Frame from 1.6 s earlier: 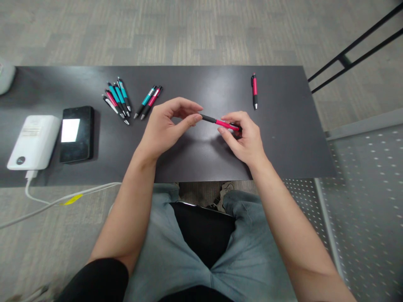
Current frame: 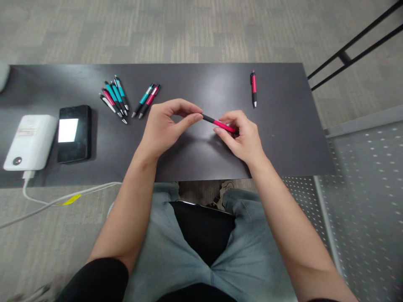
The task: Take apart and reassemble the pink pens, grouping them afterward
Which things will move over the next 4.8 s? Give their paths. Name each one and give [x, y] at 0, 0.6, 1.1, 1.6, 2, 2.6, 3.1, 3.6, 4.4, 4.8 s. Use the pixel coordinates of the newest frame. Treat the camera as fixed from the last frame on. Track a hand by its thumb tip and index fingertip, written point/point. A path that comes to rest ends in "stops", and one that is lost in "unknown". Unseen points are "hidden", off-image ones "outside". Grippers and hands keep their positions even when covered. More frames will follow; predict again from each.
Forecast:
pink pen with black grip: [220, 124] [220, 125] [224, 122] [225, 123] [221, 126] [218, 123] [227, 116] [218, 122] [216, 125] [216, 126]
silver pen tip: hidden hidden hidden hidden hidden hidden [186, 122] [187, 108] [197, 118] [198, 118]
left hand: [203, 116]/[202, 116] [208, 114]/[200, 117] [220, 109]/[205, 114] [226, 111]/[211, 110] [222, 111]/[210, 113] [229, 117]/[211, 121] [188, 128]/[184, 110] [196, 110]/[188, 108] [208, 122]/[195, 119] [207, 120]/[194, 118]
right hand: [214, 129]/[215, 124] [214, 130]/[215, 127] [220, 125]/[221, 128] [219, 128]/[220, 126] [217, 129]/[215, 131] [214, 130]/[214, 132] [223, 117]/[220, 121] [214, 126]/[215, 127] stops

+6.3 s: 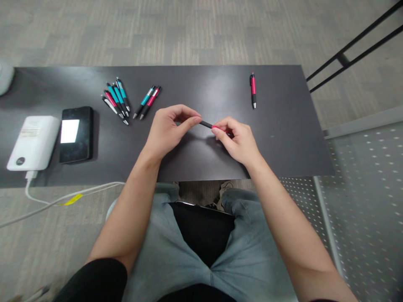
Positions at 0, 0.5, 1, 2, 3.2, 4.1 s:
pink pen with black grip: [216, 128] [217, 127] [218, 127] [218, 117] [260, 91] [258, 89]
left hand: [213, 118]/[197, 123] [215, 119]/[197, 127] [207, 115]/[195, 128] [198, 110]/[190, 125] [185, 125]/[188, 119] [149, 116]/[149, 112]
right hand: [206, 132]/[213, 134] [207, 132]/[213, 133] [209, 129]/[213, 132] [220, 120]/[227, 118] [258, 80]/[263, 79] [281, 82]/[286, 86]

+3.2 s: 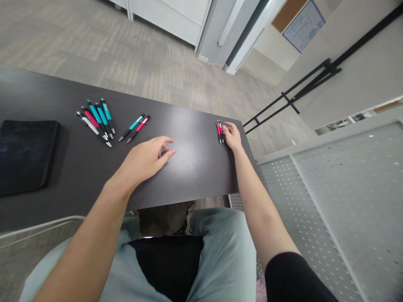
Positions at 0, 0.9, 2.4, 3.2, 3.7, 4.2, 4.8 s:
pink pen barrel: [91, 118] [88, 118] [160, 130] [192, 134] [195, 138] [191, 147] [193, 151]
silver pen tip: hidden hidden [167, 155] [200, 159] hidden hidden hidden
black pen grip section: hidden hidden [165, 148] [196, 151] [207, 144] [203, 147] [202, 150]
left hand: [172, 151]/[172, 146] [131, 139]/[131, 136] [170, 145]/[156, 109] [204, 142]/[184, 114] [200, 139]/[181, 130] [195, 148]/[194, 149] [196, 151]/[193, 154]
right hand: [220, 124]/[222, 124] [233, 129]/[236, 132] [238, 131]/[240, 136] [210, 146]/[200, 145] [212, 144]/[207, 147] [213, 142]/[207, 149] [212, 145]/[212, 157]

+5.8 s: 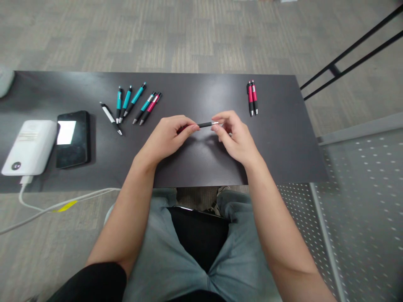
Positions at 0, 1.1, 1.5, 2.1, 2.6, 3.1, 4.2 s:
pink pen barrel: [188, 128] [179, 125] [167, 121] [150, 120] [168, 124] [194, 128] [200, 137]
silver pen tip: [215, 123] [205, 120] [201, 130] [189, 129] [184, 130] stops
black pen grip section: [205, 125] [196, 122] [181, 115] [166, 114] [185, 120] [208, 127] [215, 140]
left hand: [200, 127]/[197, 134] [189, 124]/[188, 131] [175, 119]/[175, 126] [157, 119]/[161, 124] [179, 127]/[177, 125] [204, 131]/[203, 132] [210, 143]/[205, 146]
right hand: [209, 125]/[211, 122] [202, 122]/[207, 123] [201, 136]/[200, 132] [192, 135]/[185, 132] [180, 119]/[194, 126] [206, 126]/[219, 138] [211, 145]/[219, 146]

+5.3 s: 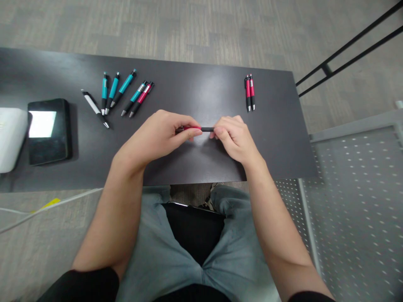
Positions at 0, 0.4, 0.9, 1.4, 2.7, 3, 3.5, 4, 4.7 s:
pink pen barrel: [191, 129] [186, 126] [184, 125] [180, 124] [160, 125] [152, 123] [144, 117] stops
black pen grip section: [208, 129] [203, 125] [201, 124] [201, 123] [194, 115] [199, 111] [195, 126] [194, 127] [197, 133]
white ink refill: hidden hidden hidden hidden [183, 120] [179, 116] [169, 106] [169, 108] [166, 109]
small metal spring: hidden hidden hidden hidden hidden [188, 114] [178, 103] stops
left hand: [199, 133]/[198, 138] [199, 128]/[197, 135] [196, 128]/[195, 133] [193, 128]/[192, 132] [174, 125]/[174, 128] [163, 123]/[165, 126] [153, 115]/[157, 118] [156, 117]/[158, 120] [153, 117]/[155, 119]
right hand: [209, 129]/[212, 138] [202, 128]/[207, 131] [202, 122]/[200, 119] [197, 127]/[198, 123] [193, 114]/[199, 113] [200, 109]/[204, 109] [199, 130]/[198, 124] [189, 136]/[189, 128] [195, 148]/[195, 131]

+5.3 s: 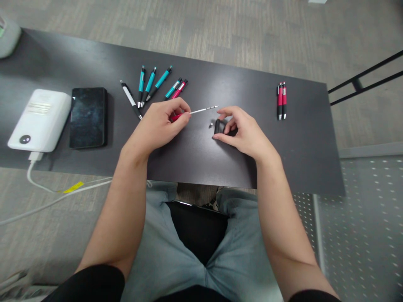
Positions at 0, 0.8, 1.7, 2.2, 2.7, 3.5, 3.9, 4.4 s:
pink pen barrel: [177, 117] [199, 123] [181, 115] [178, 115] [181, 116] [204, 119] [199, 115] [194, 115]
white ink refill: [201, 110] [226, 119] [207, 109] [206, 108] [208, 110] [248, 115] [236, 121] [226, 126]
small metal spring: [212, 107] [244, 117] [220, 130] stops
left hand: [190, 117]/[189, 120] [211, 124]/[209, 128] [191, 115]/[191, 119] [188, 114]/[190, 118] [192, 116]/[193, 120] [216, 120]/[214, 123] [211, 116]/[211, 115] [208, 115]/[205, 116]
right hand: [214, 138]/[214, 117] [244, 114]/[242, 114] [228, 128]/[219, 131] [227, 132]/[221, 123] [222, 133]/[219, 127] [265, 112]/[258, 117] [241, 131]/[239, 126] [231, 133]/[222, 124]

